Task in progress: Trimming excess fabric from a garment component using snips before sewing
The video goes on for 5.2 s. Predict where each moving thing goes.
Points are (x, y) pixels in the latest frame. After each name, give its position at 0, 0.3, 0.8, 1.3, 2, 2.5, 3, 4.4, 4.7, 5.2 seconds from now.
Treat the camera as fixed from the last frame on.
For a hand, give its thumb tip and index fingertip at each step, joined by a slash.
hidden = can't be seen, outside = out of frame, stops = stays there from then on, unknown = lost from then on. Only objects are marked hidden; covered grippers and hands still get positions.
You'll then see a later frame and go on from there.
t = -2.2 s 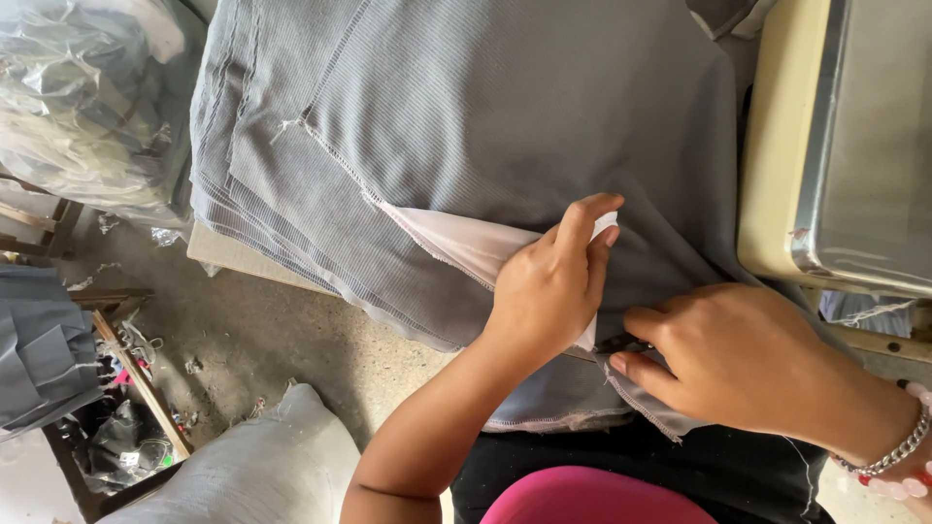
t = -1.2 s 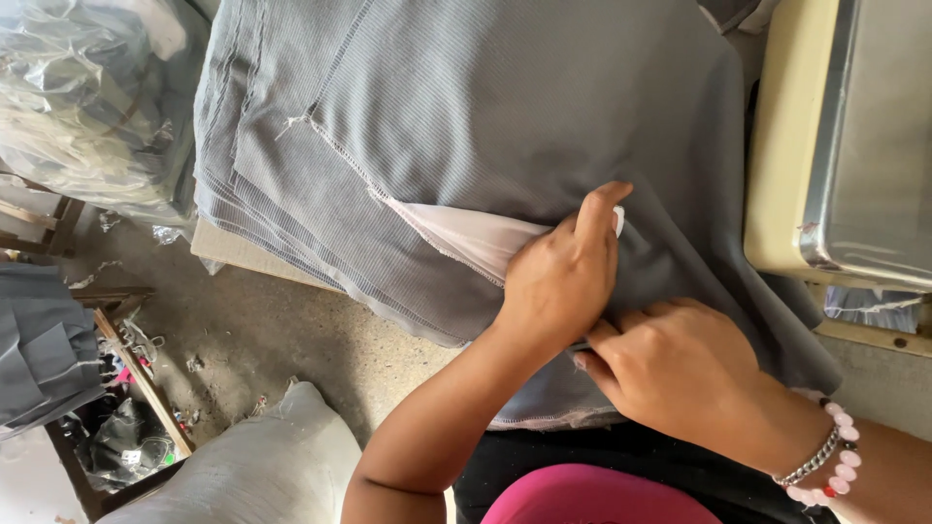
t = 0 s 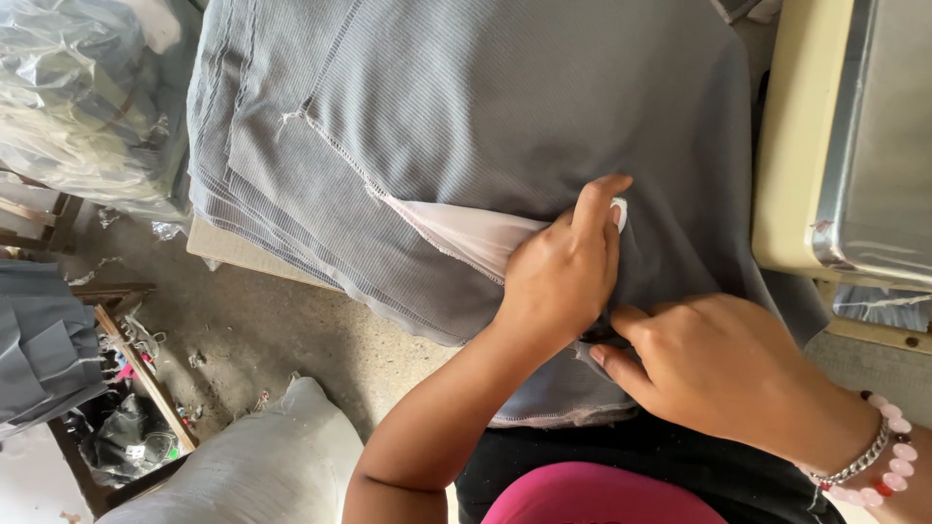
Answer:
gray fabric panel with white pocket lining: (564, 163) (564, 164) (571, 172) (572, 181) (573, 182) (574, 182) (575, 186) stops
black thread snips: (606, 338) (591, 342) (661, 382) (674, 403) (643, 350) (636, 359) (625, 367) (678, 338) (673, 343) (661, 349)
left hand: (611, 216)/(618, 184) (611, 216)/(619, 182) (596, 332)/(559, 267) (564, 340)/(555, 331) (595, 328)/(599, 319) (602, 325)/(585, 335) (601, 320)/(586, 336) (589, 287)/(570, 323) (592, 289)/(570, 328) (602, 293)/(579, 330)
right hand: (603, 352)/(636, 345) (582, 367)/(613, 354) (637, 396)/(643, 360) (670, 409)/(633, 353) (637, 365)/(675, 355) (626, 380)/(655, 360) (613, 387)/(632, 363) (667, 355)/(691, 337) (664, 358)/(688, 344) (660, 366)/(691, 355)

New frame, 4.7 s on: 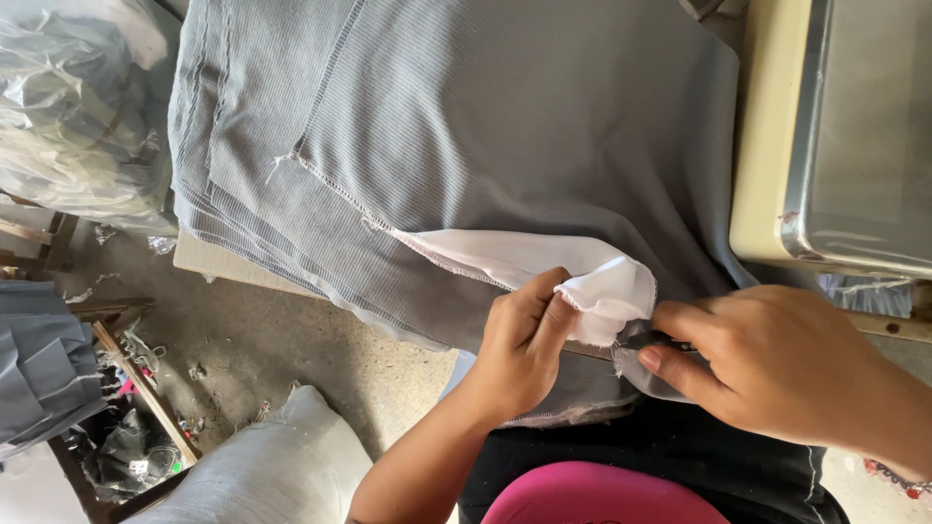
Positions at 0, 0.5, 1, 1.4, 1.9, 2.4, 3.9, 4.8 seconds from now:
black thread snips: (660, 339) (648, 346) (634, 344) (634, 389) (646, 411) (651, 402) (651, 325) (617, 342)
left hand: (574, 288)/(554, 328) (584, 292)/(563, 329) (590, 295)/(581, 329) (589, 294)/(568, 321) (516, 276)/(534, 278) (522, 300)/(504, 255) (582, 314)/(583, 321) (582, 320)/(584, 331)
right hand: (652, 354)/(675, 339) (648, 362)/(678, 350) (638, 356)/(656, 334) (615, 410)/(640, 374) (627, 415)/(650, 387) (630, 424)/(621, 350) (642, 339)/(687, 336) (621, 355)/(659, 346)

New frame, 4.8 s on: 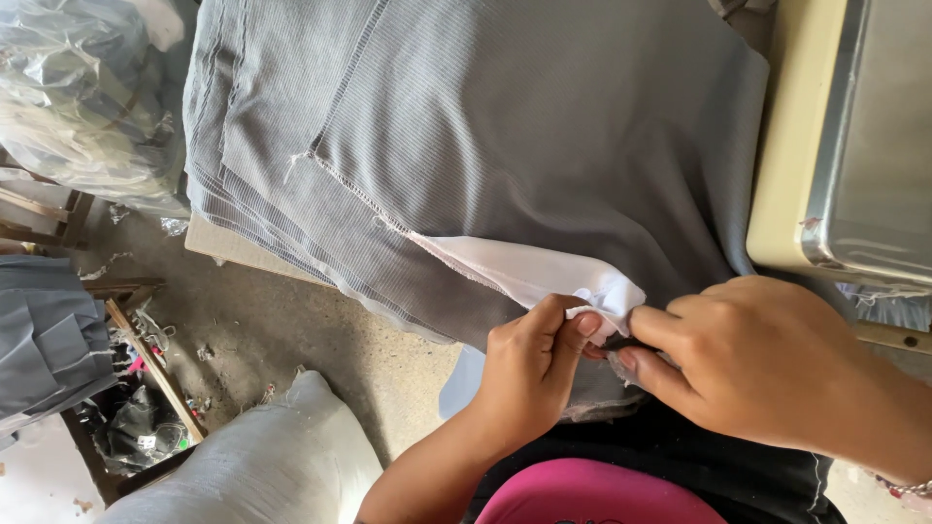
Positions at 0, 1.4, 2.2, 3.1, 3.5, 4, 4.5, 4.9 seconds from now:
gray fabric panel with white pocket lining: (571, 196) (572, 207) (569, 213) (574, 212) (572, 213) (571, 209) (568, 204) (569, 166)
black thread snips: (623, 342) (650, 399) (611, 366) (627, 363) (623, 356) (614, 357) (623, 364) (662, 371)
left hand: (589, 318)/(591, 330) (526, 347)/(520, 337) (562, 358)/(584, 346) (564, 347)/(574, 339) (570, 351)/(573, 344) (575, 347)/(576, 341) (596, 329)/(581, 333) (596, 255)/(594, 257)
right hand: (627, 355)/(666, 348) (635, 422)/(642, 381) (615, 384)/(646, 366) (614, 383)/(656, 370) (610, 375)/(653, 368) (605, 377)/(645, 366) (602, 386)/(628, 380) (640, 385)/(669, 368)

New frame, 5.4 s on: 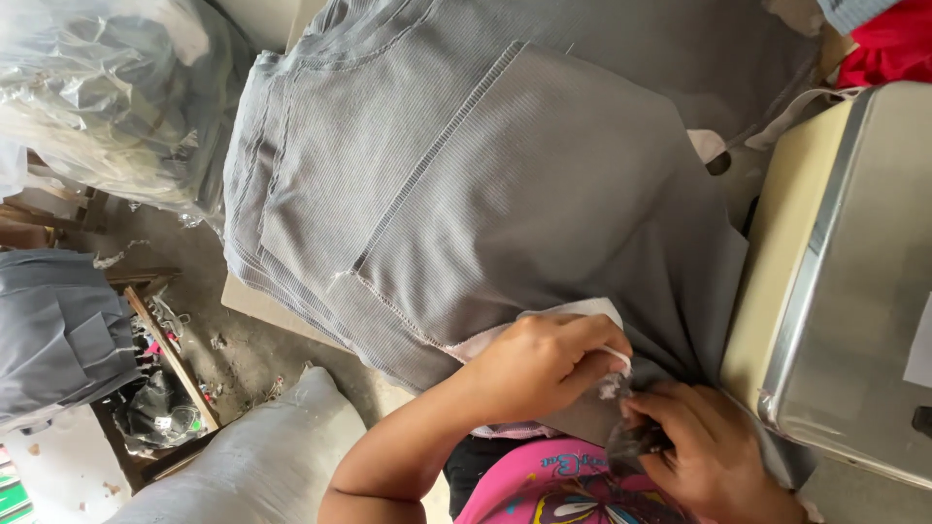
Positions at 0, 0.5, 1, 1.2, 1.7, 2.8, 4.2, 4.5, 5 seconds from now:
gray fabric panel with white pocket lining: (568, 262) (571, 275) (570, 281) (572, 282) (574, 284) (573, 286) (573, 292) stops
black thread snips: (639, 438) (691, 438) (676, 436) (678, 439) (671, 444) (677, 452) (648, 462) (665, 486) (694, 458)
left hand: (615, 358)/(620, 354) (631, 391)/(637, 390) (637, 410)/(641, 405) (639, 415)/(642, 407) (651, 420)/(646, 411) (648, 428)/(649, 423) (646, 428)/(643, 423) (609, 397)/(627, 399) (637, 419)/(644, 421)
right hand: (650, 431)/(634, 402) (670, 458)/(668, 418) (665, 452)/(691, 458) (666, 454)/(695, 462) (660, 461)/(669, 456) (666, 472)/(682, 465) (638, 452)/(676, 457) (650, 484)/(682, 471) (671, 479)/(690, 469)

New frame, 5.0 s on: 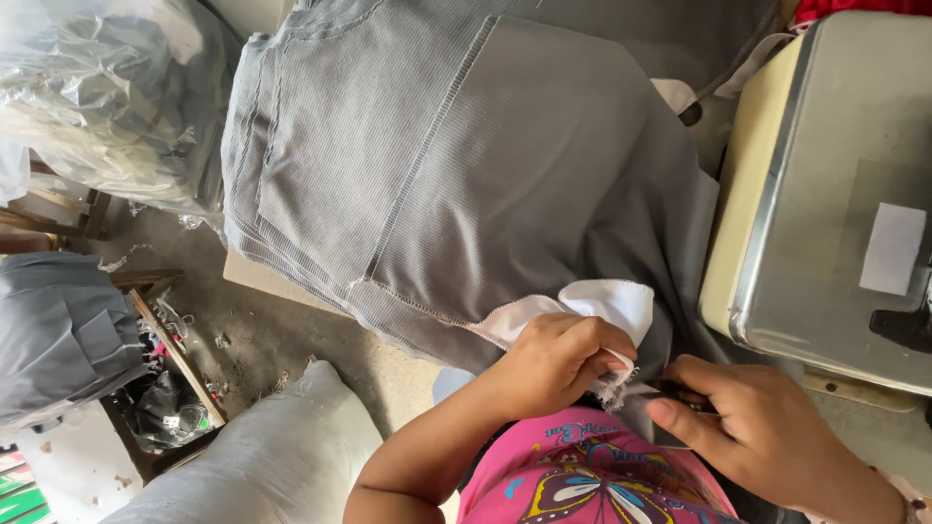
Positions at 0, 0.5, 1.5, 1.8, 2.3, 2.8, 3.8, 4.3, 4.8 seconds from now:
gray fabric panel with white pocket lining: (556, 243) (558, 241) (559, 242) (559, 241) (557, 243) (563, 248) (562, 248) (559, 250) (594, 264)
black thread snips: (677, 393) (657, 391) (652, 404) (665, 443) (662, 446) (669, 395) (649, 406) (687, 415) (733, 421)
left hand: (619, 353)/(625, 352) (631, 360)/(630, 357) (621, 378)/(627, 362) (581, 392)/(585, 395) (577, 385)/(577, 387) (587, 361)/(626, 354) (611, 357)/(629, 356) (554, 331)/(590, 320) (778, 424)/(731, 395)
right hand: (656, 412)/(675, 405) (638, 410)/(636, 382) (646, 389)/(660, 372) (659, 408)/(664, 404) (671, 414)/(658, 396) (653, 409)/(680, 400) (633, 421)/(669, 414) (680, 407)/(680, 382) (730, 420)/(742, 397)

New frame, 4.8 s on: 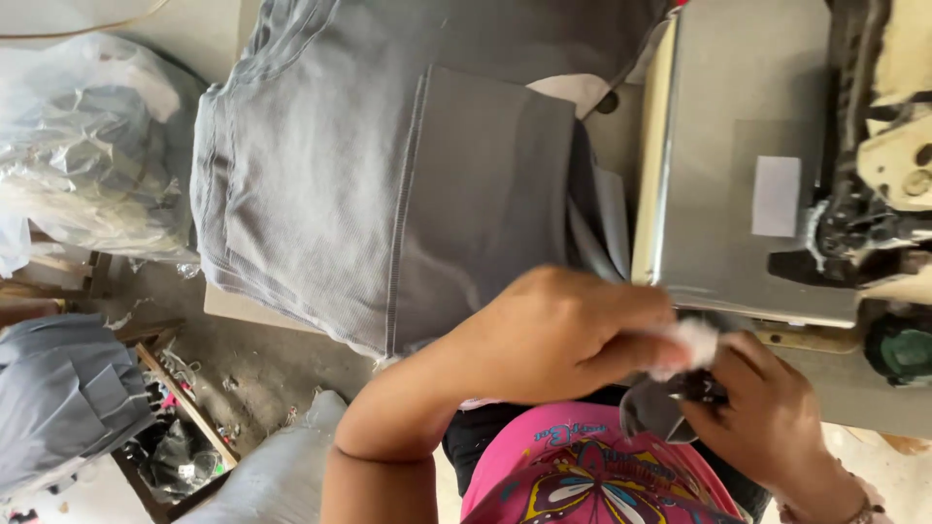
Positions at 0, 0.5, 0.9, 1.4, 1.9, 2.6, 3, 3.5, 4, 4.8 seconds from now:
gray fabric panel with white pocket lining: (532, 255) (582, 340) (557, 373) (657, 285) (634, 332) (644, 290) (653, 289) (648, 320) (627, 305) (645, 302)
black thread snips: (695, 389) (721, 384) (745, 379) (777, 373) (729, 403) (754, 392) (776, 379) (754, 387) (750, 375) (786, 374)
left hand: (671, 367)/(636, 349) (659, 470)/(712, 474) (498, 369)/(481, 363) (683, 260)/(698, 193) (702, 207)/(699, 243) (748, 259)/(782, 242) (761, 230)/(807, 203) (737, 239)/(747, 241) (753, 266)/(781, 219) (762, 299)/(787, 212)
right hand: (692, 388)/(699, 364) outside/(646, 520) (661, 516)/(618, 468) (725, 367)/(797, 333) (688, 403)/(685, 353) (720, 389)/(720, 367) (737, 370)/(736, 371) (713, 403)/(680, 304) (708, 364)/(715, 358) (752, 374)/(760, 367)

